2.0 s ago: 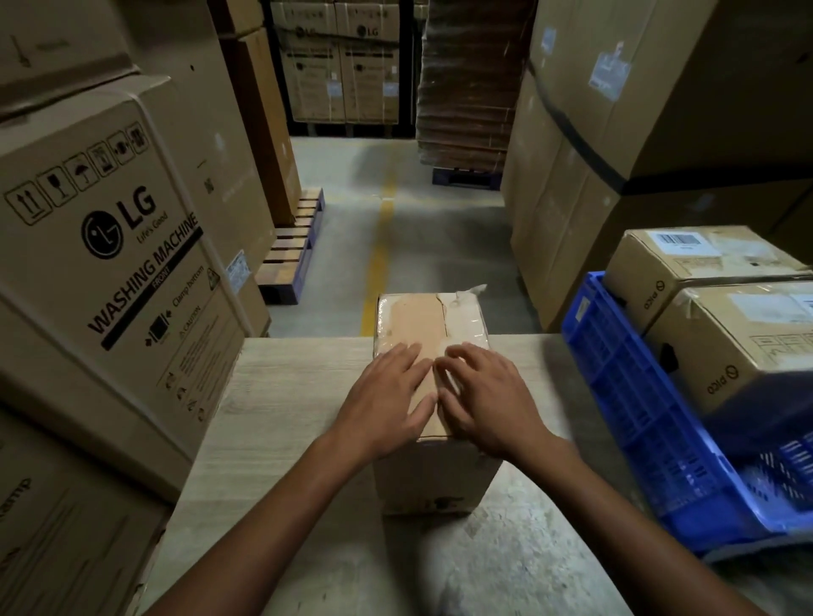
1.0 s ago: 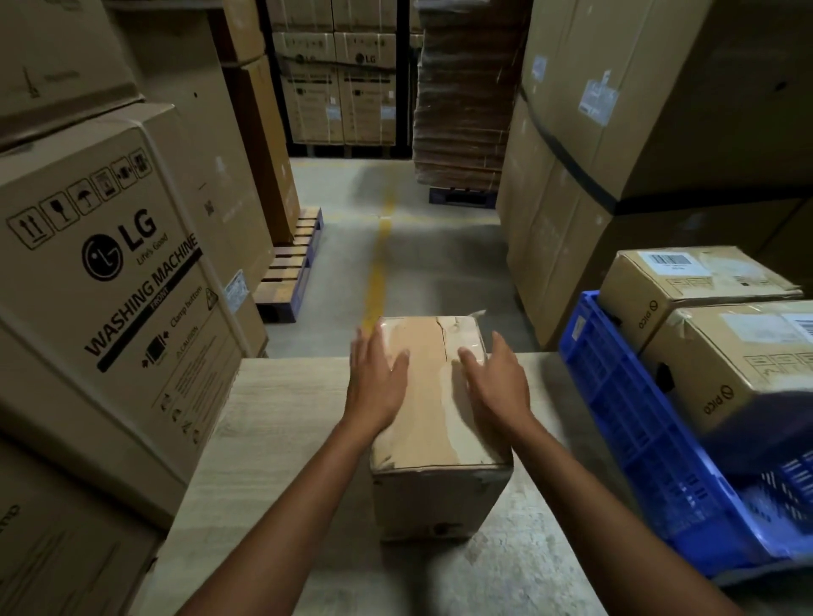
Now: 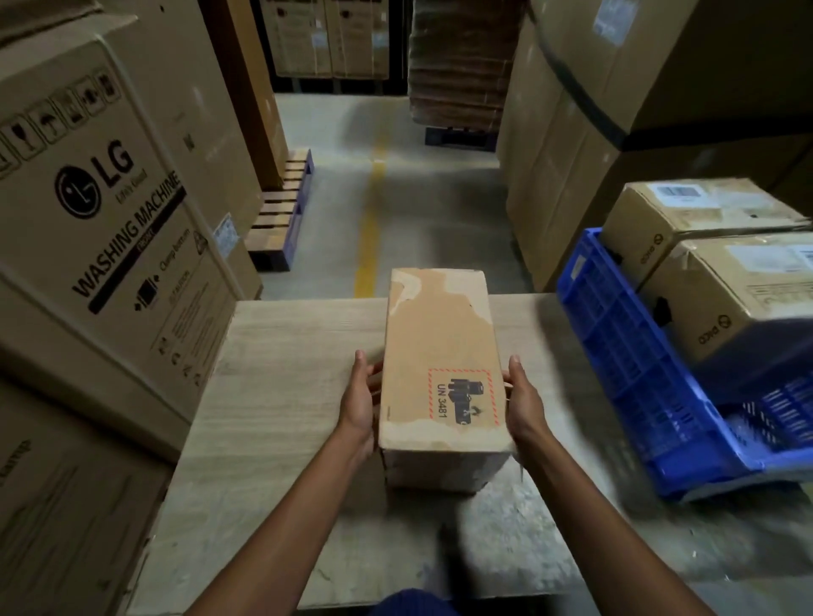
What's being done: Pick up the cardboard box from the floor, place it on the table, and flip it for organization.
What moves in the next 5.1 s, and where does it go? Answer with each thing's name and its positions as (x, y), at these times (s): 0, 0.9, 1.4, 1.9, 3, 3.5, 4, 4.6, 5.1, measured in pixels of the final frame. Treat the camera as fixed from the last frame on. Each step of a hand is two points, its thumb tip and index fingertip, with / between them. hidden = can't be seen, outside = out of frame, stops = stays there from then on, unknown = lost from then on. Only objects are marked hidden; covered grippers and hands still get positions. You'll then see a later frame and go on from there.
cardboard box with torn patches: (443, 378) (429, 328) (422, 351) (423, 344) (423, 351) (498, 347) (519, 366) (371, 381) (273, 322)
left hand: (363, 352)/(399, 366) (353, 268)/(398, 278) (362, 321)/(369, 317) (413, 361)/(419, 343) (402, 279)/(399, 250) (486, 257)/(470, 234) (490, 351)/(479, 327) (333, 375)/(318, 342) (235, 310)/(237, 286)
right hand: (514, 359)/(480, 380) (513, 279)/(479, 283) (485, 335)/(479, 325) (446, 355)/(443, 350) (418, 287)/(429, 275) (518, 287)/(524, 273) (577, 338)/(578, 312) (402, 372)/(433, 327) (292, 321)/(315, 294)

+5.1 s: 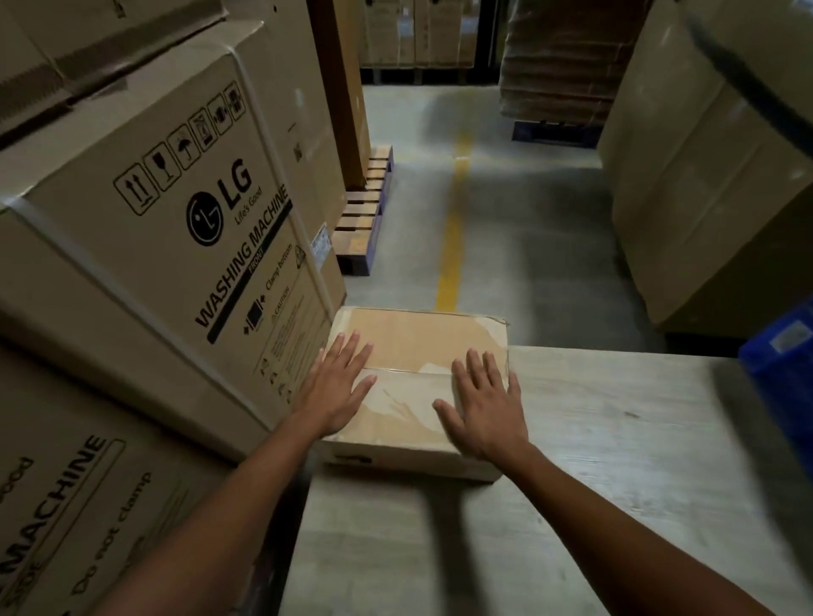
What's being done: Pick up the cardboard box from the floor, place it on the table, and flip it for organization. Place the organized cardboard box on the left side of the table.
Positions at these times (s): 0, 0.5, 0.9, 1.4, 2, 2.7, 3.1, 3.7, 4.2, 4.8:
cardboard box with torn patches: (413, 391) (411, 372) (414, 373) (396, 370) stops
left hand: (372, 374)/(368, 339) (369, 355)/(361, 323) (413, 355)/(403, 311) outside unknown
right hand: (439, 396)/(458, 356) (430, 371)/(447, 335) (453, 367)/(481, 321) outside unknown

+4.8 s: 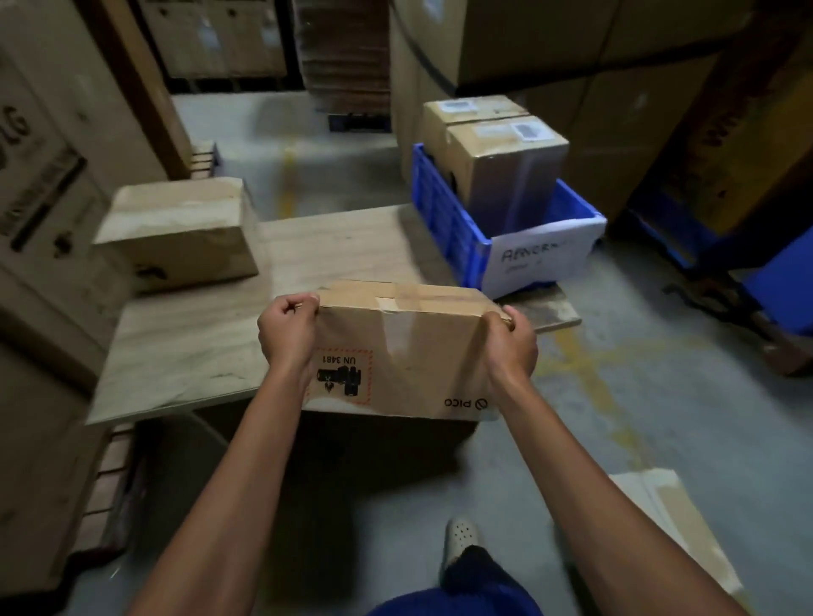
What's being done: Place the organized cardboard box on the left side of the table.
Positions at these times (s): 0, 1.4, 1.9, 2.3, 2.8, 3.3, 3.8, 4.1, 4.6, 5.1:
taped PICO cardboard box: (399, 352) (345, 264) (351, 265) (350, 268) (347, 274) (348, 269) (341, 265) (339, 263) (337, 267) (335, 272)
left hand: (313, 295)/(314, 296) (298, 277)/(296, 274) (299, 256)/(298, 244) (305, 234)/(304, 233) (314, 226)/(317, 218) (330, 253)/(332, 239) (331, 285)/(335, 274) (340, 274)/(342, 269) (373, 257)/(373, 253) (370, 247)/(367, 238)
right hand: (491, 309)/(503, 303) (313, 277)/(312, 273) (304, 258)/(312, 252) (304, 244)/(318, 238) (321, 242)/(326, 220) (334, 244)/(339, 244) (349, 272)/(350, 276) (353, 266)/(356, 273) (381, 264)/(384, 266) (373, 248)/(378, 245)

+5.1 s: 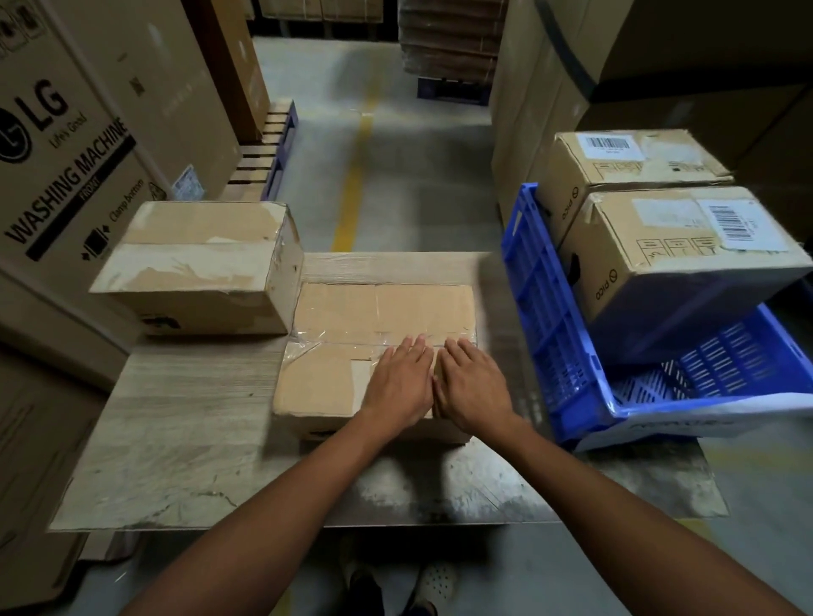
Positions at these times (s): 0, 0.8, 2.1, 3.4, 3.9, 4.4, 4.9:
taped PICO cardboard box: (379, 361) (384, 359) (397, 334) stops
left hand: (429, 367)/(429, 343) (395, 314)/(391, 296) (318, 342)/(321, 338) (346, 292)/(351, 269) (390, 296)/(395, 275) (399, 312)/(402, 298) (394, 349)/(400, 336)
right hand: (434, 371)/(442, 353) (422, 334)/(436, 311) (441, 332)/(452, 315) (349, 303)/(365, 274) (392, 303)/(406, 278) (403, 315)/(411, 299) (412, 338)/(417, 332)

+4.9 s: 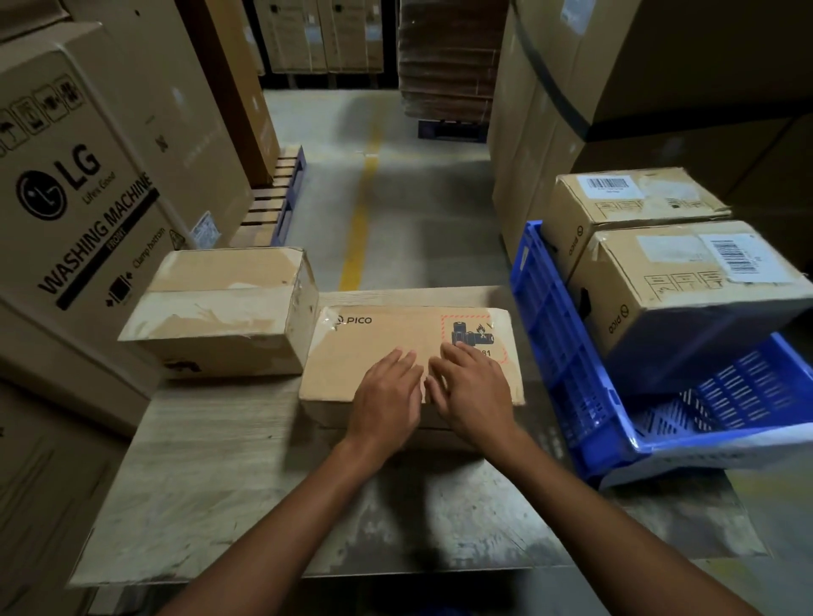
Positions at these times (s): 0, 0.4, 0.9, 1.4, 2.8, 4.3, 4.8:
left hand: (414, 389)/(418, 375) (434, 394)/(429, 398) (464, 364)/(467, 352) (416, 338)/(407, 317) (353, 434)/(358, 421) (370, 351)/(369, 326) (401, 358)/(403, 333)
right hand: (432, 378)/(435, 371) (450, 394)/(451, 396) (468, 367)/(475, 361) (468, 359)/(480, 327) (441, 429)/(449, 422) (366, 361)/(381, 330) (399, 366)/(417, 332)

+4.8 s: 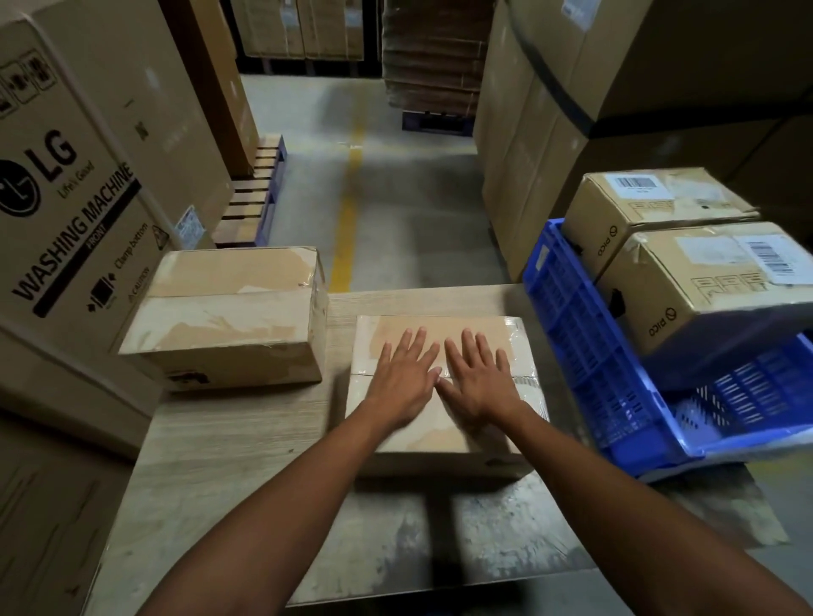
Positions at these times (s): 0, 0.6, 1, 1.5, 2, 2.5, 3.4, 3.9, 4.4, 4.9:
taped PICO cardboard box: (445, 394) (445, 395) (447, 395) (448, 399) (441, 396) (443, 396) (451, 381) (452, 360) (454, 370) (449, 362)
left hand: (437, 365)/(435, 338) (441, 397)/(440, 367) (446, 425)/(448, 399) (505, 444)/(504, 413) (506, 406)/(500, 373) (492, 372)/(485, 344) (391, 299)/(372, 287) (381, 358)/(371, 353) (399, 384)/(391, 367) (396, 354)/(396, 342)
right hand: (436, 373)/(450, 336) (450, 402)/(454, 376) (468, 442)/(463, 425) (513, 446)/(508, 420) (512, 409)/(509, 379) (497, 378)/(498, 360) (497, 314)/(531, 287) (514, 337)/(536, 338) (414, 383)/(409, 361) (406, 358)/(411, 350)

